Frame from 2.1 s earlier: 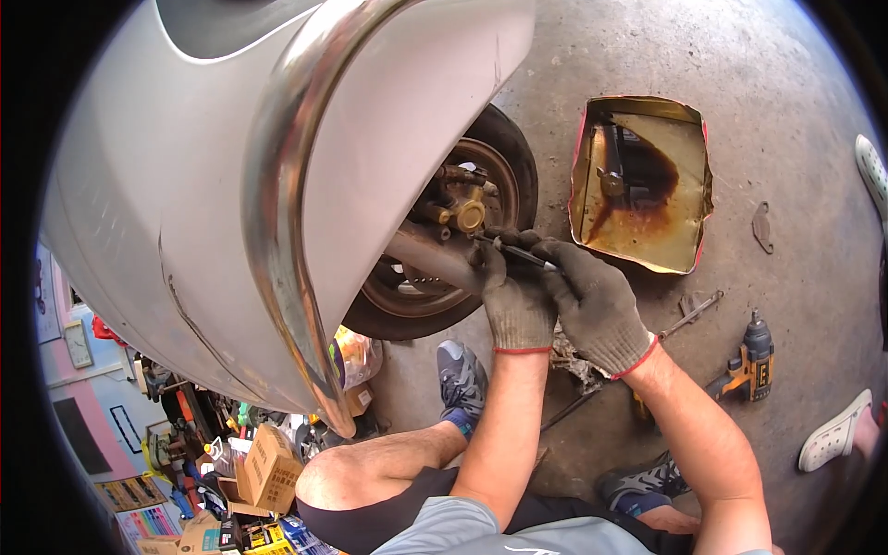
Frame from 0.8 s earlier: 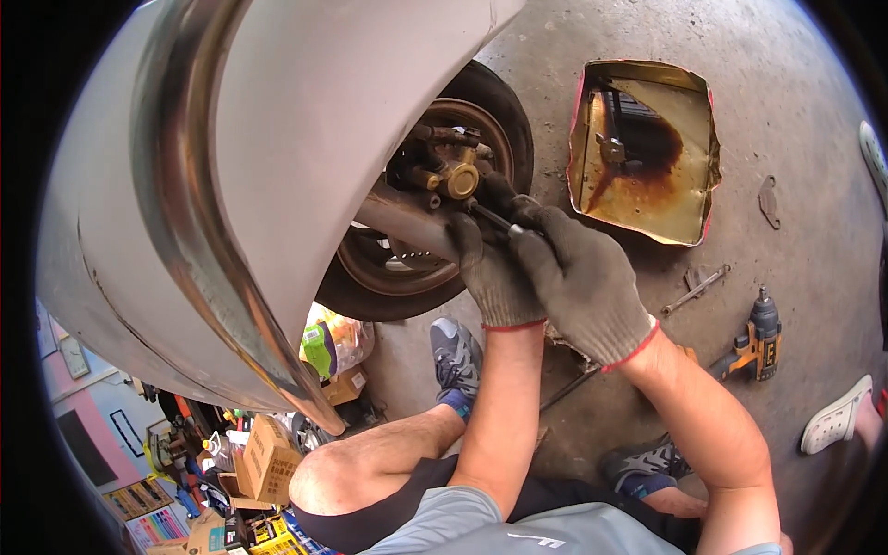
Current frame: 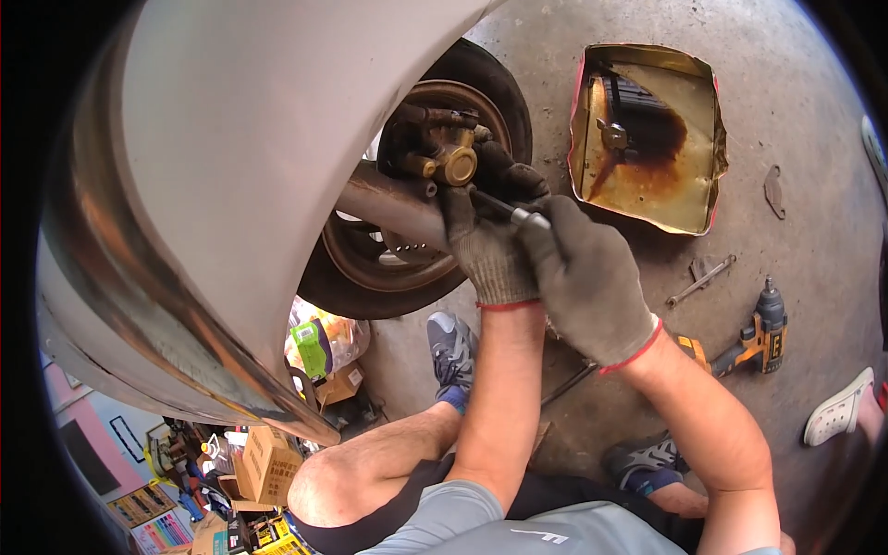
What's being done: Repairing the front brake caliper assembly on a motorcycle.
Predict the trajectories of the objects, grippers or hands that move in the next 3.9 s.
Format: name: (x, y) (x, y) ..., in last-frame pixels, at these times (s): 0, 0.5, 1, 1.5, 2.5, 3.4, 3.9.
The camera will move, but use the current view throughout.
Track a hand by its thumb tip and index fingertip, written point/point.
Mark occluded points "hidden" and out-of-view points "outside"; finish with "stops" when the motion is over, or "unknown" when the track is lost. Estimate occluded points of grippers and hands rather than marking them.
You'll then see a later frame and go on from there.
long hex bit socket: (505, 210) (500, 209) (504, 207) (497, 209) (512, 211) (507, 187) (497, 194)
left hand: (437, 186)/(466, 144) (441, 187)/(469, 145) (446, 195)/(472, 145) (475, 215)/(485, 158) (476, 194)/(502, 190) (444, 149)/(441, 118) (453, 142)/(447, 114)
right hand: (528, 234)/(533, 215) (530, 228)/(537, 195) (531, 219)/(525, 209) (532, 229)/(536, 204) (534, 226)/(548, 210) (521, 234)/(515, 205) (518, 230)/(513, 203)

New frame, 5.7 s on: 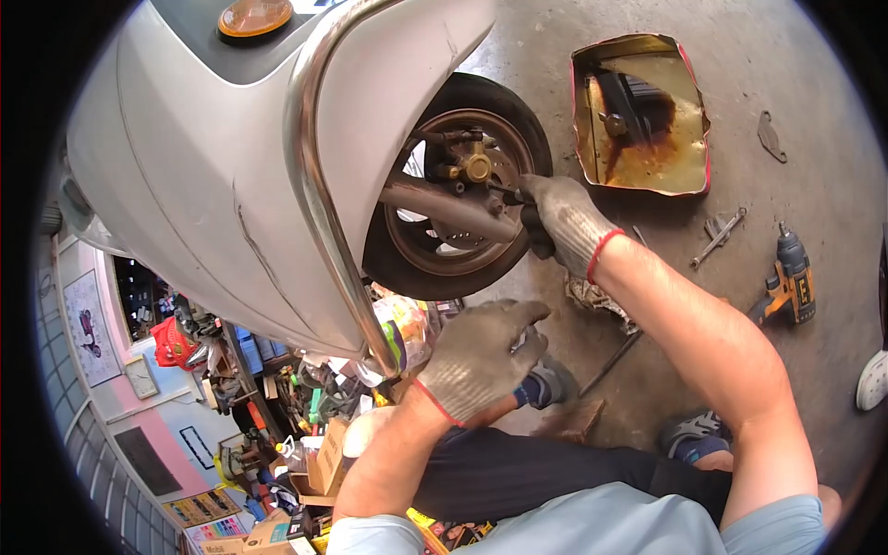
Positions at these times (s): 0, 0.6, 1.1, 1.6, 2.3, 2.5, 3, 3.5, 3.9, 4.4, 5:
long hex bit socket: (509, 191) (512, 191) (512, 189) (499, 191) (508, 190) (487, 195) hidden hidden hidden (476, 192) (501, 195)
left hand: (547, 339)/(548, 309) (534, 339)/(544, 313) (524, 357)/(538, 330) (528, 357)/(542, 330) (524, 355)/(539, 328) (529, 358)/(544, 328) (530, 358)/(543, 329) (533, 355)/(546, 328) (533, 356)/(546, 328) (534, 355)/(547, 327) (583, 358)/(576, 350)
right hand: (522, 191)/(528, 197) (531, 192)/(541, 184) (537, 177)/(544, 190) (532, 187)/(543, 187) (540, 189)/(551, 182) (521, 195)/(529, 187) (510, 191)/(511, 174) (492, 192)/(514, 185) (501, 196)/(520, 184) (496, 191)/(519, 184) (646, 351)/(648, 342)

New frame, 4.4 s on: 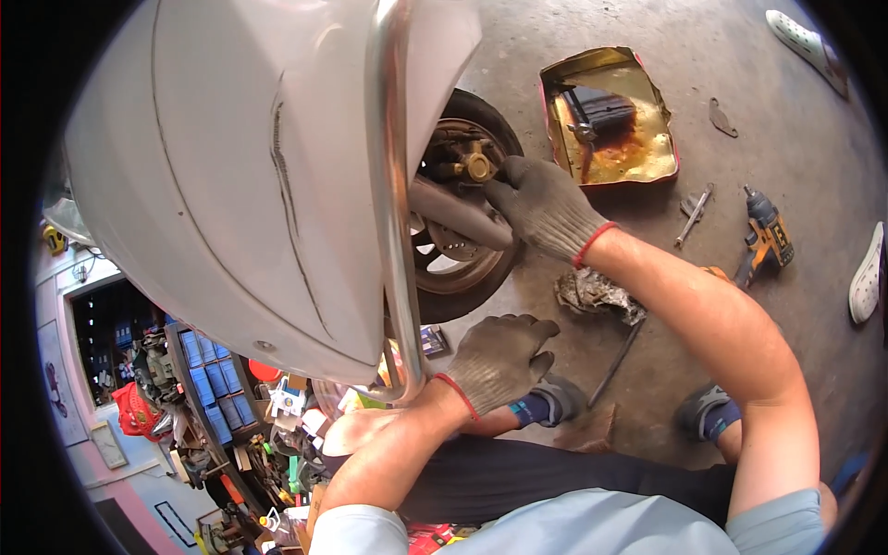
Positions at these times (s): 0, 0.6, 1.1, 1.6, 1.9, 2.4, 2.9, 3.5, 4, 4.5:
long hex bit socket: (475, 185) (501, 183) (501, 183) (501, 183) (501, 183) (495, 182) (491, 182) (485, 177) (487, 186) (466, 188)
long steel socket wrench handle: (622, 354) (614, 366) (655, 362) (581, 259) (566, 247) (581, 251) (553, 282) (567, 268) (575, 248) (562, 242)
left hand: (546, 358)/(552, 328) (581, 366)/(571, 362) (632, 396)/(628, 377) (595, 263)/(588, 254) (581, 247)/(576, 241) (588, 243)/(592, 257) (547, 285)/(553, 332) (563, 272)/(583, 303) (584, 243)/(586, 242) (591, 223)/(593, 207)
right hand: (488, 190)/(505, 186) (642, 342)/(639, 335) (655, 339)/(657, 331) (552, 189)/(560, 195) (523, 181)/(535, 173) (518, 182)/(519, 167) (516, 171)/(516, 164) (522, 172)/(518, 168) (519, 186)/(512, 168) (516, 188)/(502, 171)

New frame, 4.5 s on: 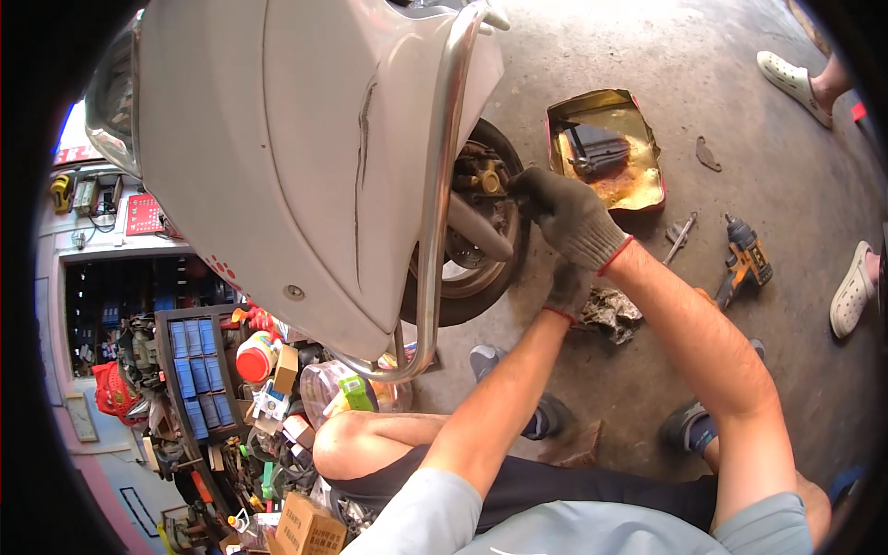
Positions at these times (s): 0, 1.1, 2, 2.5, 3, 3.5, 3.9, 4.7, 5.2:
long hex bit socket: (498, 196) hidden hidden hidden hidden hidden (503, 199) (531, 203) (523, 202)
long steel socket wrench handle: (572, 255) (581, 261) (579, 270) (575, 273) (571, 273) (572, 272) (575, 266) (596, 268) (591, 268)
left hand: (596, 249)/(599, 235) (613, 260)/(611, 257) (576, 265)/(595, 304) (575, 268)/(589, 312) (571, 272)/(584, 316) (575, 273)/(586, 307) (577, 260)/(584, 277) (601, 268)/(600, 278) (599, 267)/(602, 276)
right hand: (538, 203)/(528, 187) (522, 187)/(534, 195) (517, 186)/(535, 197) (520, 190)/(531, 193) (511, 183)/(530, 194) (514, 175)/(531, 185) (517, 199)/(522, 192) (552, 205)/(554, 200) (546, 207)/(548, 203)

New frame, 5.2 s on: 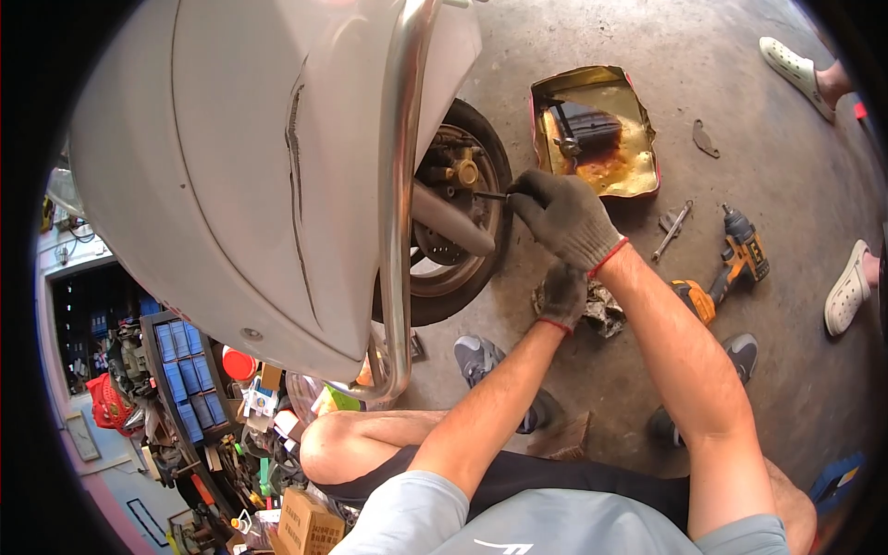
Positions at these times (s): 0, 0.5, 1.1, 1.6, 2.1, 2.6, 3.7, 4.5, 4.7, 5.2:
long hex bit socket: (493, 196) (497, 193) (494, 191) (495, 190) (495, 194) (476, 194) (500, 196) (500, 194) (493, 195) (468, 195)
long steel socket wrench handle: (572, 259) (574, 259) (544, 272) (559, 267) (573, 261) (553, 265) (567, 273) (575, 261) (571, 263) (548, 268)
left hand: (580, 255)/(583, 263) (569, 275)/(579, 280) (528, 304)/(532, 349) (552, 304)/(559, 321) (579, 261)/(576, 270) (554, 290)/(559, 306) (561, 301)/(577, 327) (579, 259)/(579, 268) (575, 257)/(577, 257) (577, 259)/(575, 248)
right hand: (520, 199)/(522, 192) (515, 187)/(523, 193) (511, 177)/(519, 183) (520, 186)/(520, 180) (517, 193)/(521, 185) (497, 191)/(505, 183) (522, 192)/(527, 192) (525, 198)/(529, 188) (518, 198)/(520, 186) (499, 204)/(500, 194)

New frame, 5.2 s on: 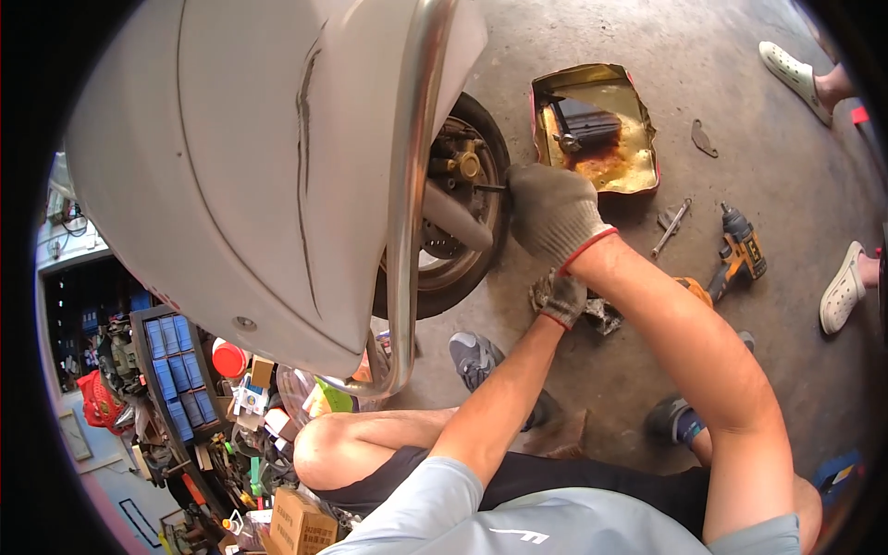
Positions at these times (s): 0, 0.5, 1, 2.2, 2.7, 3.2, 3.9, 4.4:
long hex bit socket: (491, 187) (532, 187) (518, 186) (518, 188) (532, 193) (518, 195) hidden hidden
long steel socket wrench handle: (562, 265) (599, 261) (589, 267) (583, 273) (595, 263) (593, 267) (572, 257) (572, 257)
left hand: (588, 259)/(587, 249) (628, 263)/(629, 263) (597, 271)/(597, 292) (592, 271)/(591, 299) (592, 264)/(600, 281) (592, 267)/(589, 294) (574, 257)/(584, 272) (578, 265)/(591, 279)
right hand: (522, 198)/(523, 189) (544, 186)/(566, 198) (549, 195)/(551, 197) (548, 194)/(549, 197) (550, 187)/(562, 197) (539, 194)/(549, 201) (516, 186)/(524, 195) (511, 189)/(518, 194)

